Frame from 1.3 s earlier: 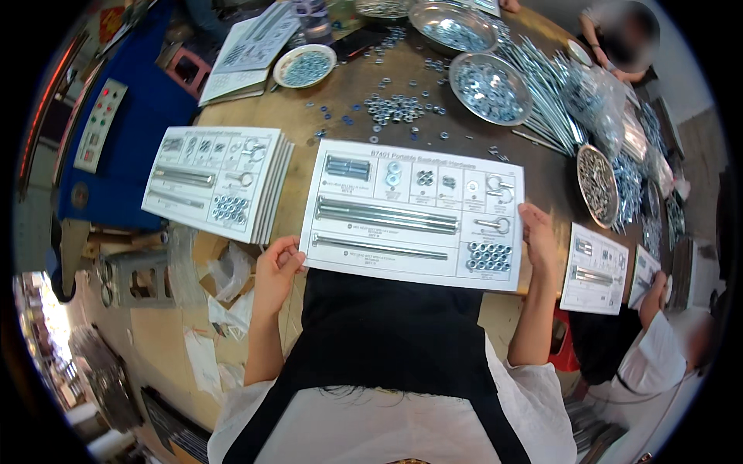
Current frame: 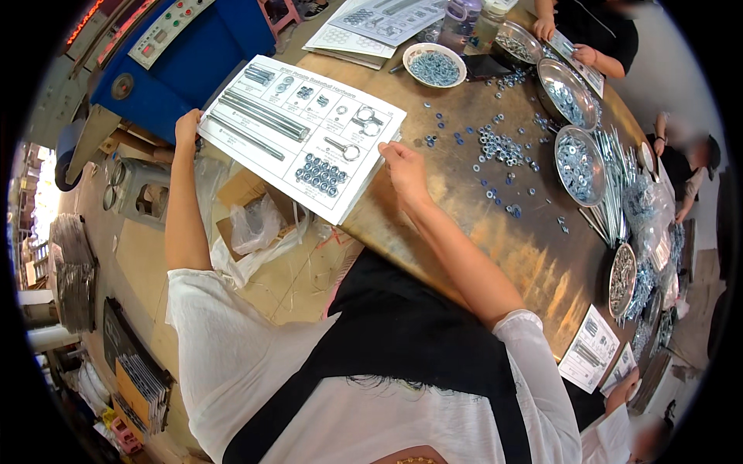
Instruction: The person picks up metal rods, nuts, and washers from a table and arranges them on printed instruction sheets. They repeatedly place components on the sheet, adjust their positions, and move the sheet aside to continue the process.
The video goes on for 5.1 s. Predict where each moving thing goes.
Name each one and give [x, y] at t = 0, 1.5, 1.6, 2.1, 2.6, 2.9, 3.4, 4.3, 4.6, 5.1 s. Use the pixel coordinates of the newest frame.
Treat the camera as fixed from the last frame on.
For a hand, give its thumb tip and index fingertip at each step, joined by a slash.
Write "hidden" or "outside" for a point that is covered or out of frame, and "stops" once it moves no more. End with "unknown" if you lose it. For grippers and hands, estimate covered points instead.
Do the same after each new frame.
printed hardware sheet with parts: [589, 349] [566, 347] [563, 342] [552, 322] [520, 288] [495, 262] [492, 252] stops
flat steel washer: hidden hidden hidden hidden hidden hidden [530, 296] [516, 301] [517, 297] [491, 209]
flat steel washer: hidden hidden hidden hidden hidden hidden [535, 298] [522, 301] [524, 297] [520, 293]
left hand: [198, 113]/[207, 113] [369, 124]/[381, 127] [360, 132]/[371, 137] [482, 266]/[488, 267] [448, 282]/[456, 271] [405, 249]/[412, 238] [479, 275]/[478, 268] [494, 299]/[520, 289] [498, 296]/[523, 282] [484, 212]/[489, 202]
right hand: [380, 143]/[374, 152] [581, 391]/[591, 386] [580, 384]/[589, 379] [571, 374]/[579, 369] [537, 349]/[551, 340] [526, 330]/[539, 317] [549, 287]/[532, 270] [502, 304]/[507, 286] [505, 301]/[508, 284] [503, 297]/[503, 283]

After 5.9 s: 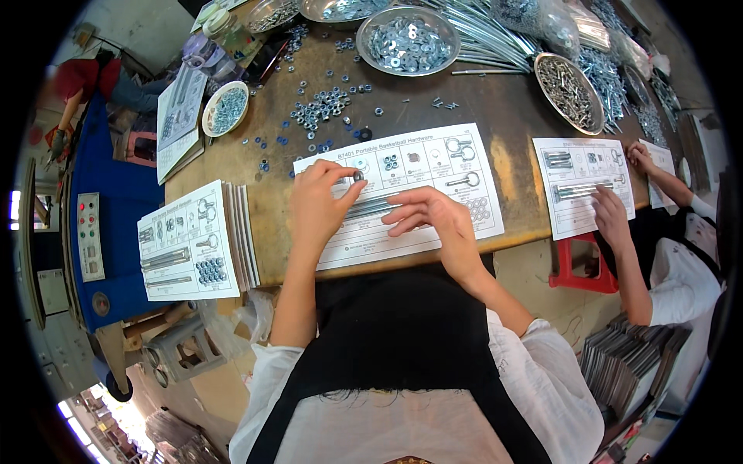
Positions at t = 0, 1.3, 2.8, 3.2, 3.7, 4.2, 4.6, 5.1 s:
long steel bolt: hidden hidden [415, 199] [389, 231] [375, 236] stops
left hand: [360, 192]/[352, 177] [356, 186]/[354, 182] [369, 216]/[376, 192] [354, 243]/[373, 226] [325, 254]/[323, 241] [313, 227]/[313, 217] [341, 128]/[345, 120] [349, 105]/[345, 100]
right hand: [426, 202]/[394, 206] [377, 176]/[373, 181] [456, 190]/[461, 186] [444, 210]/[441, 208] [435, 228]/[433, 221] [423, 183]/[419, 178] [373, 104]/[366, 99] [371, 99]/[371, 92]

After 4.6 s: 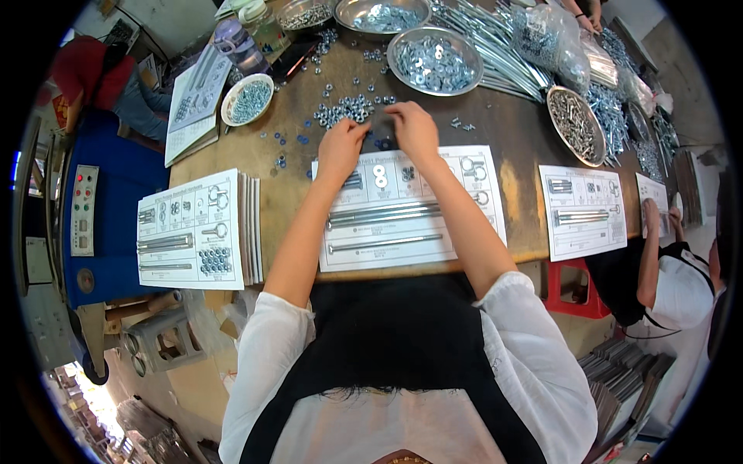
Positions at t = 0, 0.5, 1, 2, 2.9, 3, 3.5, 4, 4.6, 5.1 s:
small bunch of steel nuts: hidden hidden [401, 124] [394, 119] [444, 144] [473, 180] [496, 231] [489, 231] stops
small bunch of steel nuts: hidden hidden hidden [352, 137] [371, 134] [413, 162] [484, 229] [479, 233] [470, 237] [467, 237]
left hand: [362, 135]/[366, 128] [371, 114]/[368, 108] [357, 133]/[358, 123] [359, 141]/[355, 127] [377, 147]/[381, 132] [413, 177]/[420, 163] [477, 235]/[484, 226] [475, 243]/[481, 227] [466, 246]/[480, 215] [429, 201]/[430, 174]
right hand: [396, 116]/[390, 110] [393, 111]/[394, 104] [400, 124]/[399, 119] [393, 121]/[397, 111] [443, 155]/[444, 143] [471, 188]/[472, 175] [495, 236]/[497, 224] [494, 239]/[492, 226] [494, 239]/[490, 224] [504, 235]/[502, 213]

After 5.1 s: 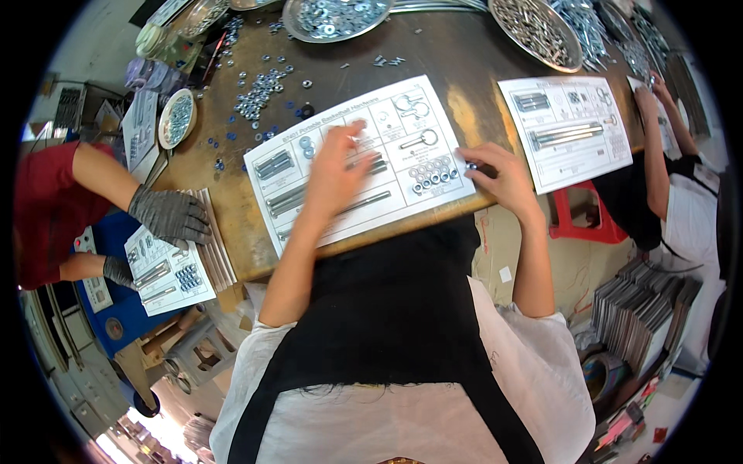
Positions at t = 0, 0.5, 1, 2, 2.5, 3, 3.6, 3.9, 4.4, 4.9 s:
small bunch of steel nuts: hidden hidden [302, 92] [335, 89] [356, 90] [434, 160] [442, 168] stops
small bunch of steel nuts: hidden hidden [272, 105] [277, 112] [281, 107] [426, 164] [425, 177] stops
left hand: [366, 157]/[357, 128] [270, 109]/[262, 97] [281, 108]/[273, 101] [285, 118]/[276, 110] [284, 115]/[280, 106] [420, 169]/[424, 160] [416, 182]/[426, 170] [391, 166]/[395, 148] [253, 115]/[248, 112] [252, 120]/[252, 118]
right hand: [470, 173]/[460, 148] [331, 93]/[323, 78] [308, 94]/[304, 85] [340, 96]/[330, 88] [369, 98]/[362, 88] [446, 159]/[438, 151] [452, 160]/[445, 157] [446, 149]/[437, 145] [284, 88]/[287, 78] [299, 84]/[298, 83]

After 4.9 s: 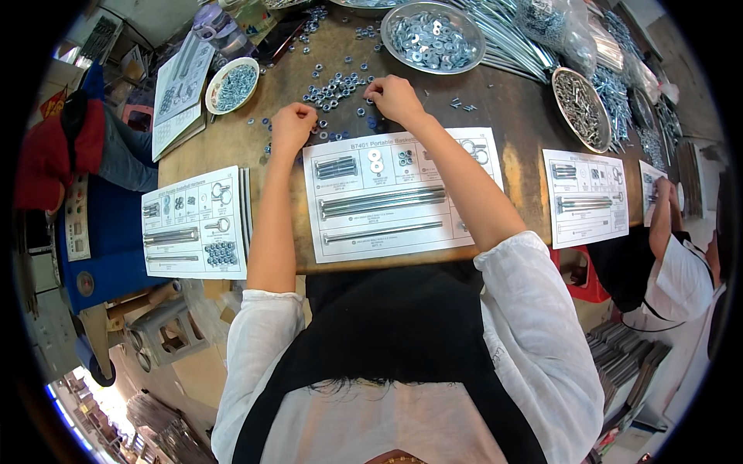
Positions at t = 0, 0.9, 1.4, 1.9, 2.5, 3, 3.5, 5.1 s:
small bunch of steel nuts: [369, 100] [409, 102] [500, 181] [483, 197] [482, 204] stops
small bunch of steel nuts: [316, 123] [321, 112] [416, 138] [469, 200] [466, 206] stops
left hand: [313, 114]/[312, 112] [326, 120]/[323, 108] [418, 150]/[419, 135] [467, 204]/[467, 195] [457, 206]/[473, 193] [458, 202]/[473, 183] [453, 138]/[453, 125] [416, 156]/[427, 137]
right hand: [370, 96]/[369, 95] [409, 107]/[412, 97] [499, 187]/[501, 175] [487, 202]/[485, 191] [490, 204]/[487, 198] [490, 203]/[487, 198] [491, 155]/[486, 149] [430, 164]/[430, 156]

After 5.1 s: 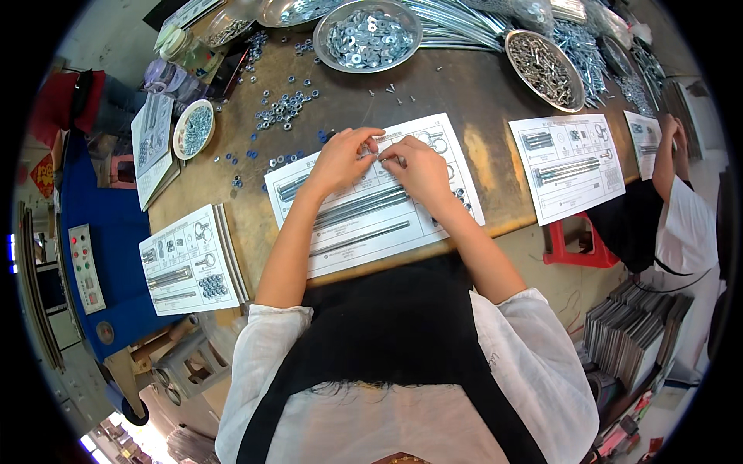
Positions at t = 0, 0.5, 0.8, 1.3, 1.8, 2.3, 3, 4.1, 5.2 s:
printed hardware sheet with parts: [374, 197] [374, 197] [374, 197] [374, 197] [374, 197] [378, 197] [379, 190] [200, 251] [188, 264]
small steel screws: [377, 155] [412, 97] [416, 112] [398, 156] [386, 154] [386, 157] [386, 157] [386, 157] hidden
left hand: [375, 158]/[383, 137] [380, 95]/[376, 88] [376, 113]/[374, 100] [383, 158]/[383, 142] [378, 155]/[384, 138] [297, 179]/[294, 170] [299, 245]/[298, 236] [140, 281]/[151, 282] [131, 297]/[132, 289]
right hand: [390, 164]/[388, 156] [416, 97]/[419, 94] [417, 114]/[420, 111] [401, 161]/[404, 156] [393, 159]/[397, 154] [457, 144]/[459, 133] [482, 147]/[478, 148] [245, 220]/[243, 216] [478, 106]/[469, 99]

